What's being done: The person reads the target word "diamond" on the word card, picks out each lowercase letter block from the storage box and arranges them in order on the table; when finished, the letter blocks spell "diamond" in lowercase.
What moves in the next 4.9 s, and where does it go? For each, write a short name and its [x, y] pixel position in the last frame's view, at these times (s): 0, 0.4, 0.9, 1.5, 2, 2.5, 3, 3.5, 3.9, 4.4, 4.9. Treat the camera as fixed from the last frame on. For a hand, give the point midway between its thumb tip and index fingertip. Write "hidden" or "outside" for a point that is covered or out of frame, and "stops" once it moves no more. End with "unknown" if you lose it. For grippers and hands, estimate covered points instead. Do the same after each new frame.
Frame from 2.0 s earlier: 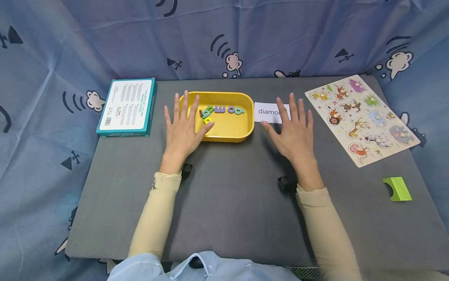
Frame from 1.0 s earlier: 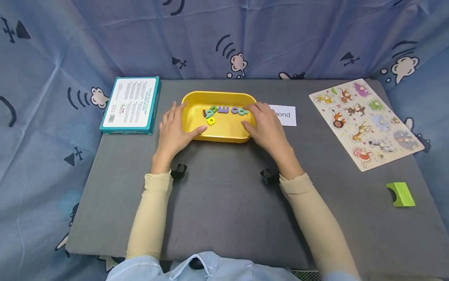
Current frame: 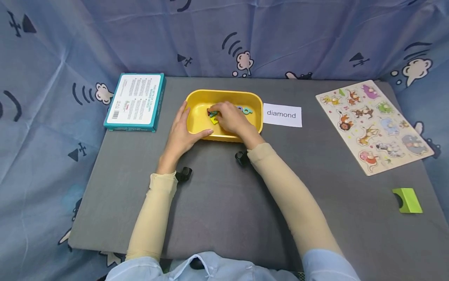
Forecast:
teal letter d block: [213, 115] [212, 117] [214, 119] [217, 118] [224, 108] [258, 104] [274, 120] [271, 134] [269, 137] stops
right hand: [221, 114] [220, 115] [220, 118] [222, 118] [232, 107] [263, 106] [280, 118] [280, 131] [277, 134] [276, 133] [265, 112]

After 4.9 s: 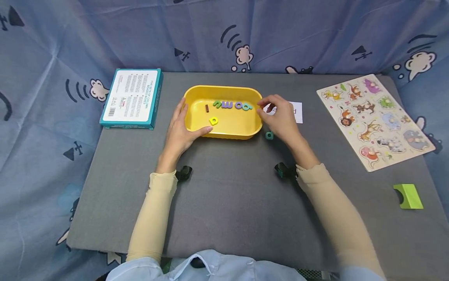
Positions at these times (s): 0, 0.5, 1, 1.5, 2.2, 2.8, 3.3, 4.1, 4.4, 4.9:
dark red letter i block: [207, 108] [207, 108] [207, 108] [207, 108] [206, 107] [209, 106] [243, 106] [284, 132] [283, 134] [279, 135]
right hand: [265, 108] [253, 105] [249, 106] [222, 113] [213, 109] [217, 108] [250, 108] [289, 131] [288, 135] [285, 135]

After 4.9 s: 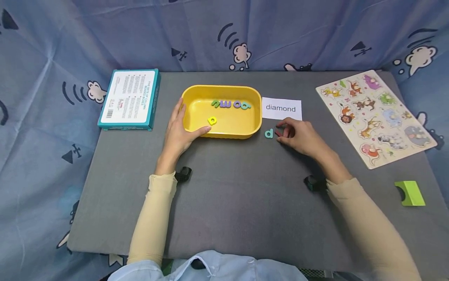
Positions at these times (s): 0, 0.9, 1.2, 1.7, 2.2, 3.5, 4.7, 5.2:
yellow letter a block: [212, 120] [212, 120] [212, 120] [212, 120] [212, 120] [212, 120] [249, 114] [283, 128]
right hand: [285, 133] [283, 135] [281, 126] [258, 114] [230, 123] [218, 122] [255, 115] [290, 128]

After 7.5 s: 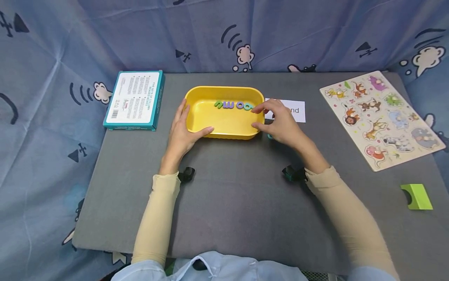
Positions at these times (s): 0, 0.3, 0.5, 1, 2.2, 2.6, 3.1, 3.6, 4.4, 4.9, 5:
purple letter m block: [228, 105] [228, 105] [228, 105] [228, 107] [228, 113] [229, 110] [243, 108] [272, 110] [301, 131] [300, 136] [300, 136]
right hand: [260, 119] [249, 122] [242, 120] [230, 116] [233, 113] [234, 112] [248, 110] [277, 112] [309, 128] [306, 133] [306, 133]

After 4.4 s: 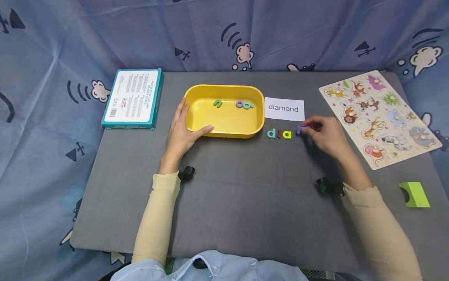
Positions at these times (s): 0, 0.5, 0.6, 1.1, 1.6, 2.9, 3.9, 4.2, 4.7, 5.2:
purple letter o block: [239, 104] [239, 104] [239, 104] [239, 104] [239, 104] [240, 104] [239, 110] [237, 110] [244, 109] [288, 110]
right hand: [308, 127] [306, 132] [305, 132] [304, 132] [301, 122] [244, 104] [245, 109] [243, 112] [249, 110] [293, 111]

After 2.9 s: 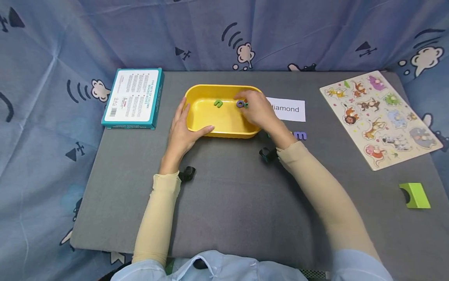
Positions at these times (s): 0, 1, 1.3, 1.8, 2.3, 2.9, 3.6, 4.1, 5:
purple letter o block: [241, 104] [239, 110] [238, 110] [245, 109] [289, 110] [316, 131] [313, 136] [312, 136] hidden
right hand: [245, 104] [246, 109] [244, 112] [250, 110] [294, 111] [320, 130] [317, 136] [317, 137] [293, 113]

